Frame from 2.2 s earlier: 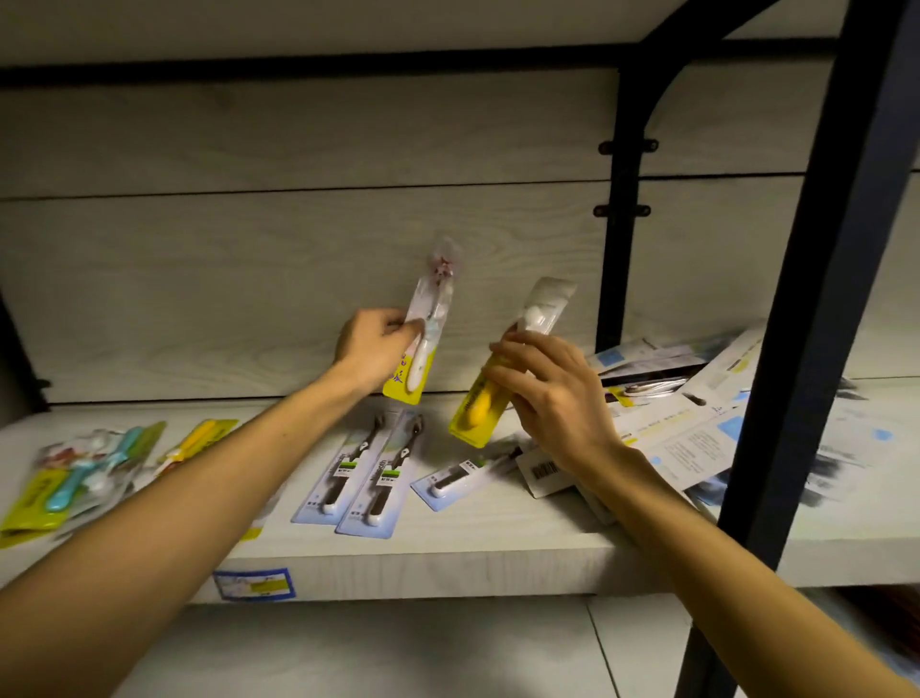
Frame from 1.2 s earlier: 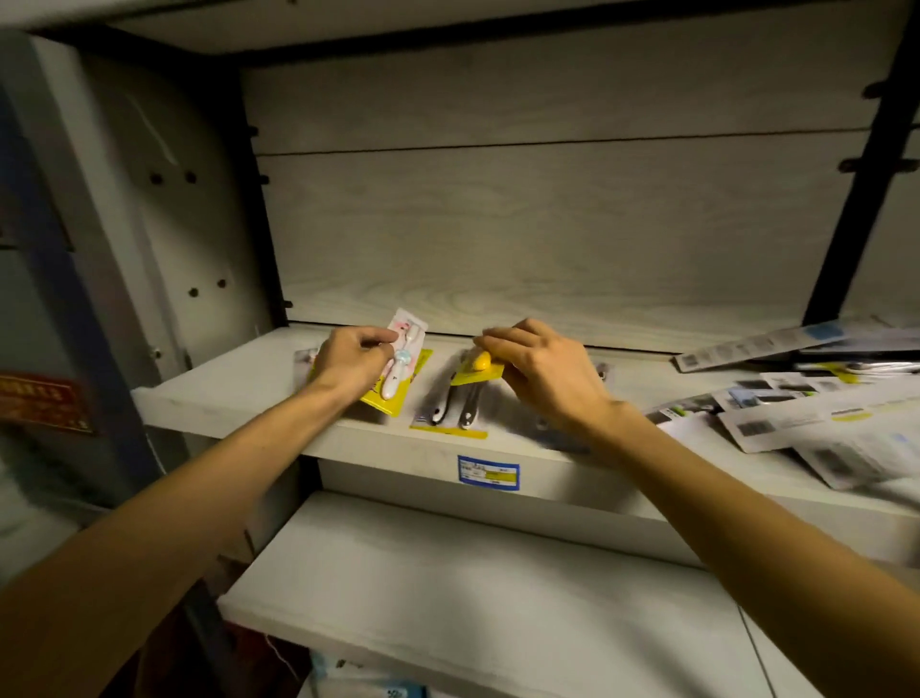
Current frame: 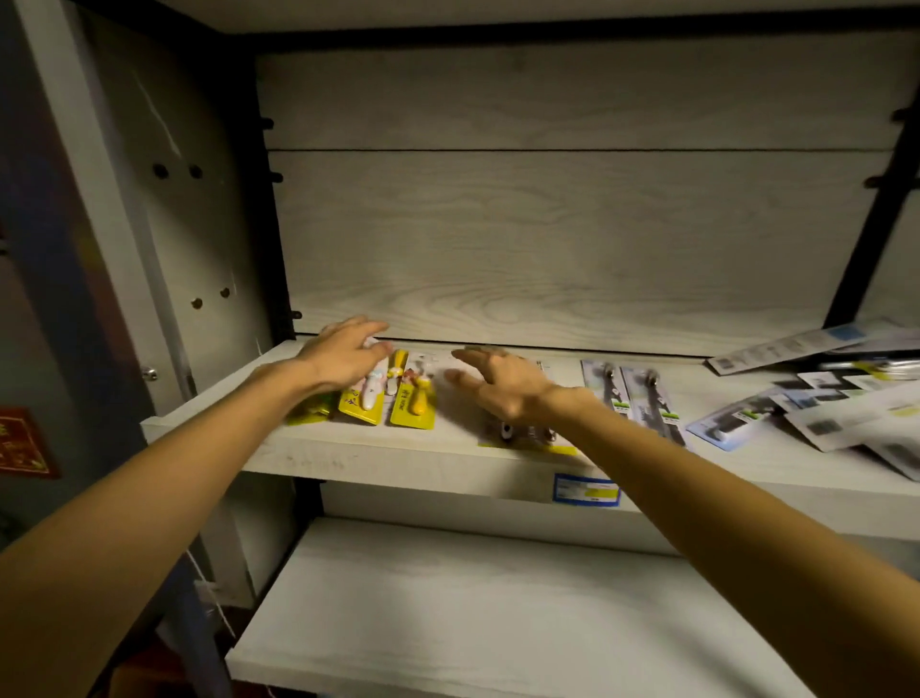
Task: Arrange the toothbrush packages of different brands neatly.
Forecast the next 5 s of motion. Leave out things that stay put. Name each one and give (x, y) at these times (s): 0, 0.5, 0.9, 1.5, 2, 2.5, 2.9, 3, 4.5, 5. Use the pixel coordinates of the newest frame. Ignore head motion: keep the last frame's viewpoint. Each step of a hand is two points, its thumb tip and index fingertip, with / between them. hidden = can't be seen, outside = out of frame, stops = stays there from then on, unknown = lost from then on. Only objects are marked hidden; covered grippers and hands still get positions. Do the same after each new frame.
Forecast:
lavender pack with brown toothbrush: (743, 416) (743, 416) (743, 416) (741, 397) (719, 384) (691, 379) (658, 400) (654, 403) (646, 412) (646, 412)
white and yellow Jing Pai pack with dark toothbrush: hidden hidden hidden (856, 403) (827, 381) (801, 367) (843, 300) (873, 293) (519, 400) (511, 396)
left hand: (390, 342)/(384, 325) (661, 370)/(649, 350) (768, 431)/(742, 387) (744, 397)/(716, 378) (731, 380)/(699, 378) (674, 385)/(650, 378) (672, 383)/(633, 388) (664, 376)/(628, 388) (495, 374)/(490, 371) (561, 363)/(554, 359)
right hand: (448, 370)/(455, 351) (748, 385)/(749, 344) (875, 438)/(843, 388) (836, 416)/(827, 390) (834, 385)/(809, 371) (824, 375)/(795, 353) (846, 304)/(819, 303) (859, 292)/(838, 292) (516, 385)/(535, 352) (611, 339)/(603, 332)

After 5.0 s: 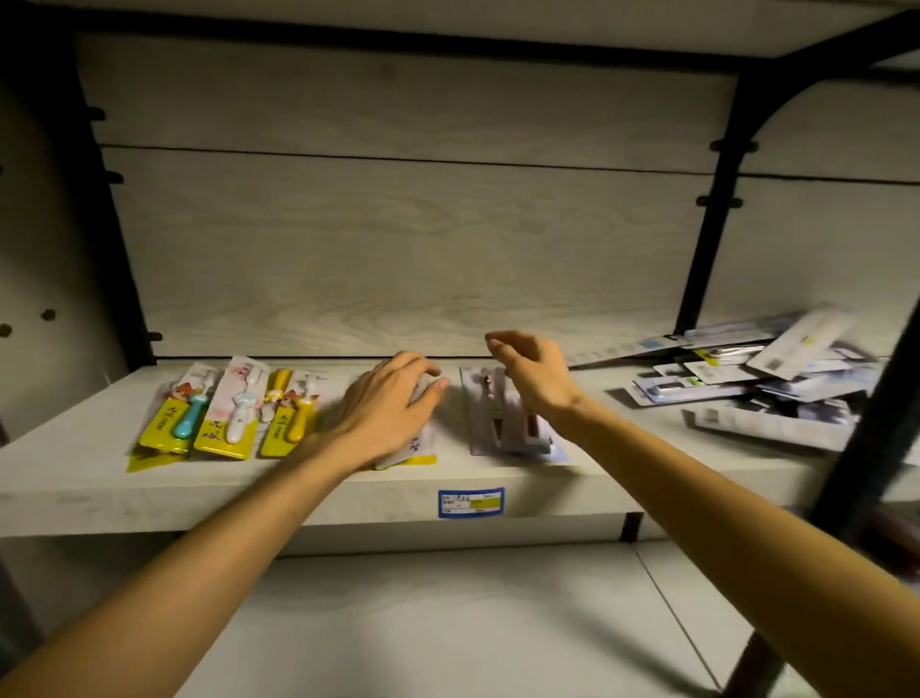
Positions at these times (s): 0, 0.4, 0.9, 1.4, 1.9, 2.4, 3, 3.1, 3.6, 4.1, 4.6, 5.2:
lavender pack with dark green toothbrush: (625, 351) (625, 351) (625, 351) (649, 347) (629, 308) (555, 273) (424, 321) (413, 331) (357, 395) (347, 391) (464, 377) (848, 455)
white and yellow Jing Pai pack with black and white toothbrush: (802, 343) (802, 343) (802, 343) (795, 334) (743, 315) (673, 289) (536, 329) (529, 333) (434, 384) (396, 411) (456, 424) (545, 444)
left hand: (444, 376)/(440, 371) (574, 376)/(554, 363) (584, 369)/(576, 346) (587, 353)/(579, 353) (580, 338)/(573, 343) (524, 324)/(533, 320) (403, 362)/(401, 339) (390, 366)/(387, 345) (336, 394)/(332, 366) (330, 401)/(346, 384) (461, 426)/(433, 363) (806, 510)/(798, 484)
right hand: (492, 348)/(486, 341) (654, 385)/(660, 365) (701, 364)/(738, 334) (719, 358)/(733, 356) (792, 297)/(783, 282) (748, 276)/(741, 265) (598, 352)/(607, 339) (584, 351)/(597, 339) (474, 384)/(472, 370) (421, 428)/(412, 409) (545, 417)/(529, 384) (886, 514)/(867, 467)

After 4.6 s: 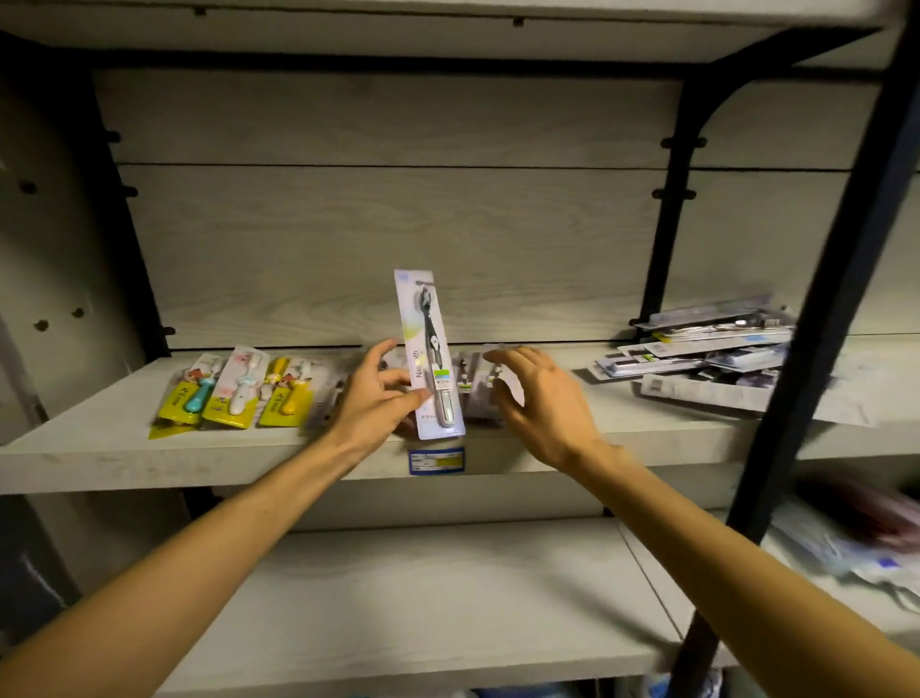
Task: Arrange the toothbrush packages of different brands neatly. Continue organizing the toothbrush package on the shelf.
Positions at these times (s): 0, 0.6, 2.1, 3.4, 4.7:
lavender pack with dark green toothbrush: (430, 353) (737, 405) outside outside outside
white and yellow Jing Pai pack with black and white toothbrush: (414, 387) (479, 397) hidden hidden hidden
white and yellow Jing Pai pack with black and white toothbrush: hidden hidden (841, 318) (832, 323) (883, 284)
white and yellow Jing Pai pack with brown toothbrush: hidden hidden (786, 325) (785, 324) (843, 296)
left hand: (428, 395)/(405, 342) (711, 454)/(707, 433) outside (783, 308)/(735, 317) (828, 307)/(802, 294)
right hand: (498, 385)/(486, 358) (767, 452)/(759, 416) outside (834, 341)/(822, 335) (866, 318)/(864, 311)

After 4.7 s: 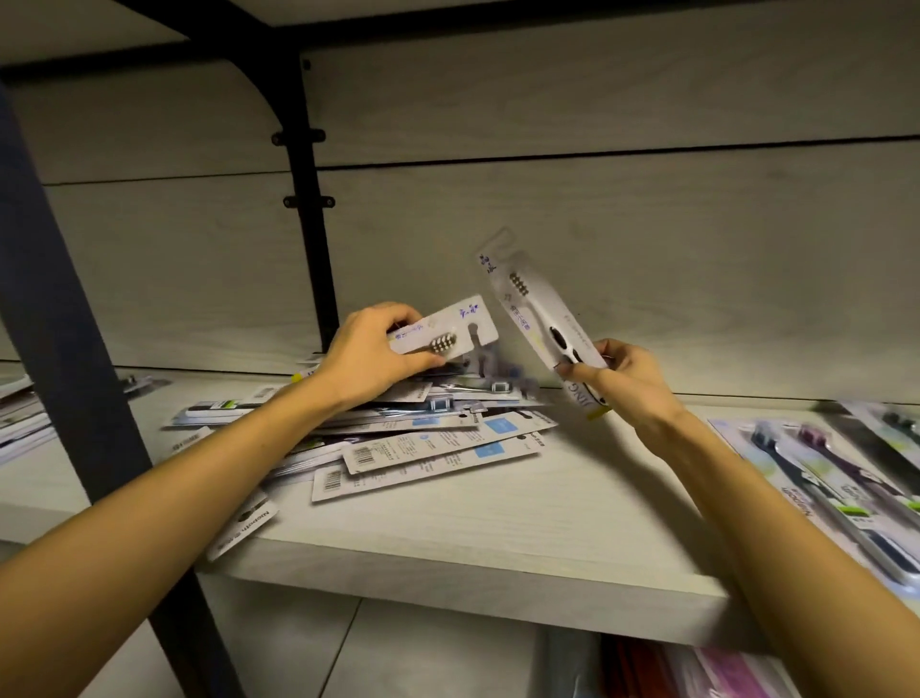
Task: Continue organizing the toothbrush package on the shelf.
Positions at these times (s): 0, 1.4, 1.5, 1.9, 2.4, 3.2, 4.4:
white and yellow Jing Pai pack with black and white toothbrush: (546, 324) outside outside outside outside outside outside
white and yellow Jing Pai pack with brown toothbrush: (410, 343) outside outside outside outside outside outside
left hand: (446, 355)/(427, 333) outside outside outside outside outside (180, 407)/(197, 406)
right hand: (559, 371)/(574, 359) outside outside outside outside outside/(43, 359) (151, 460)/(171, 459)

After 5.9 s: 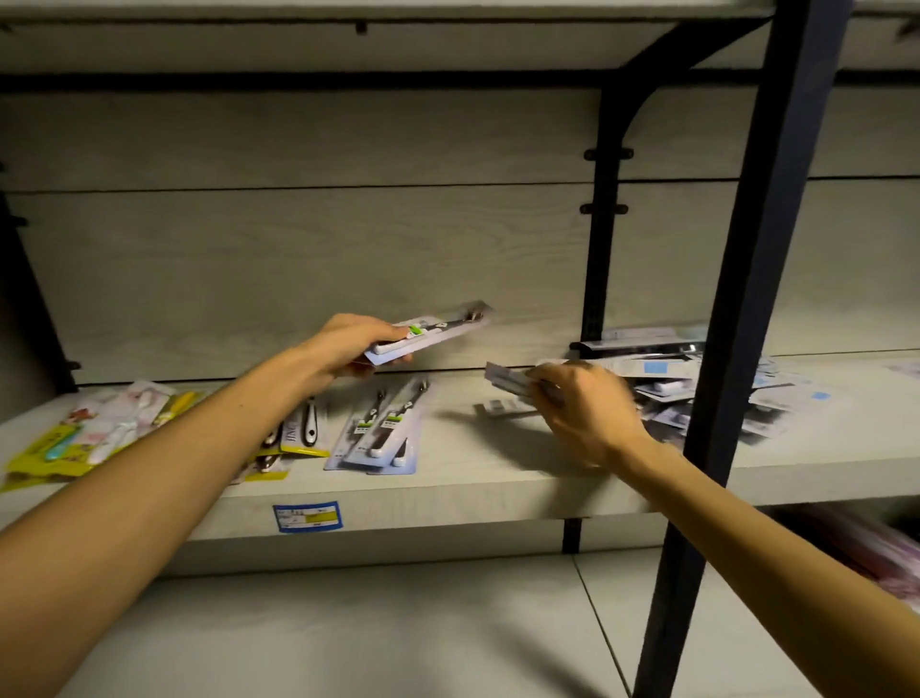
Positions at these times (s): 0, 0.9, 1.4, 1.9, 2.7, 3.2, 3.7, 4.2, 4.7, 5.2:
lavender pack with dark toothbrush and green label: (427, 332) (379, 411) (407, 422) hidden hidden hidden hidden hidden hidden hidden
lavender pack with dark green toothbrush: (529, 387) (485, 409) (487, 456) (570, 514) outside outside outside outside outside outside
left hand: (407, 332)/(407, 341) (382, 421)/(367, 428) (407, 431)/(398, 435) (478, 441)/(482, 425) outside outside outside outside outside (835, 336)/(809, 329)
right hand: (530, 389)/(529, 389) (531, 347)/(533, 341) (523, 383)/(521, 373) (608, 424)/(601, 408) outside outside outside outside outside (879, 330)/(861, 323)

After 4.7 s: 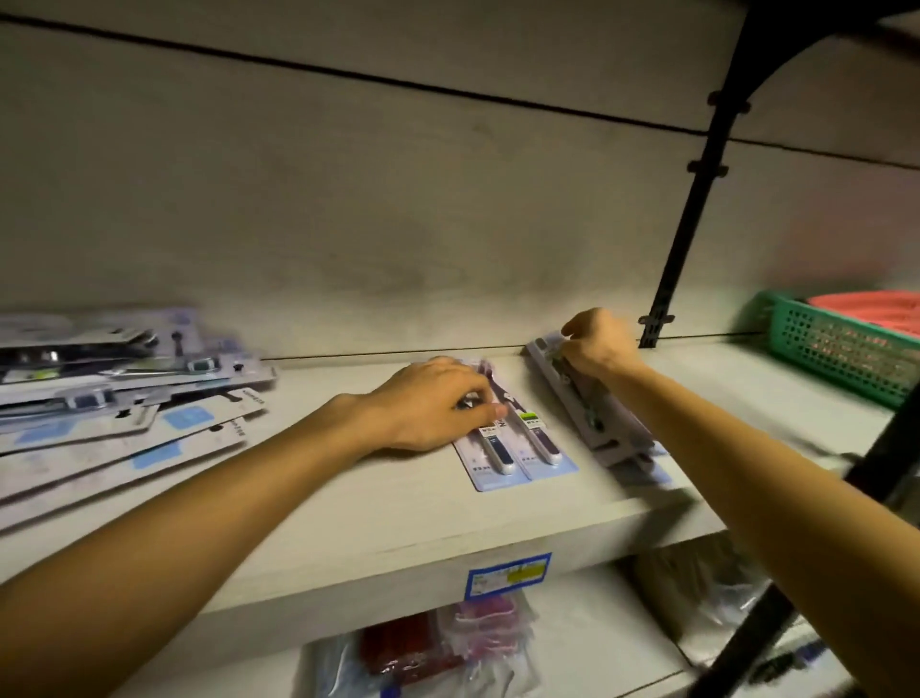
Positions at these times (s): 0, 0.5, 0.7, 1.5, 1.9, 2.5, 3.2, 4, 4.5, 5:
lavender pack with dark green toothbrush: (589, 399) (548, 393) (548, 393) (548, 393) hidden hidden hidden hidden hidden hidden
lavender pack with dark green toothbrush: hidden outside outside (49, 272) (147, 215) (497, 342) (568, 404) (560, 409) (560, 409) hidden
lavender pack with dark green toothbrush: (137, 374) (137, 374) (137, 374) (118, 350) (269, 301) (610, 361) (604, 391) (594, 399) (594, 399) hidden
left hand: (501, 410)/(483, 409) (300, 339)/(297, 324) (163, 317)/(160, 309) (60, 260)/(78, 274) (159, 165)/(171, 171) (469, 287)/(452, 250) (536, 349)/(531, 351) (369, 323)/(362, 314) (79, 348)/(78, 336) (6, 384)/(8, 357)
right hand: (558, 342)/(567, 336) (384, 329)/(377, 316) (266, 340)/(286, 349) (233, 350)/(258, 342) (374, 263)/(380, 258) (603, 273)/(594, 273) (562, 323)/(559, 327) (432, 352)/(430, 319) (197, 390)/(204, 361) (187, 345)/(196, 336)

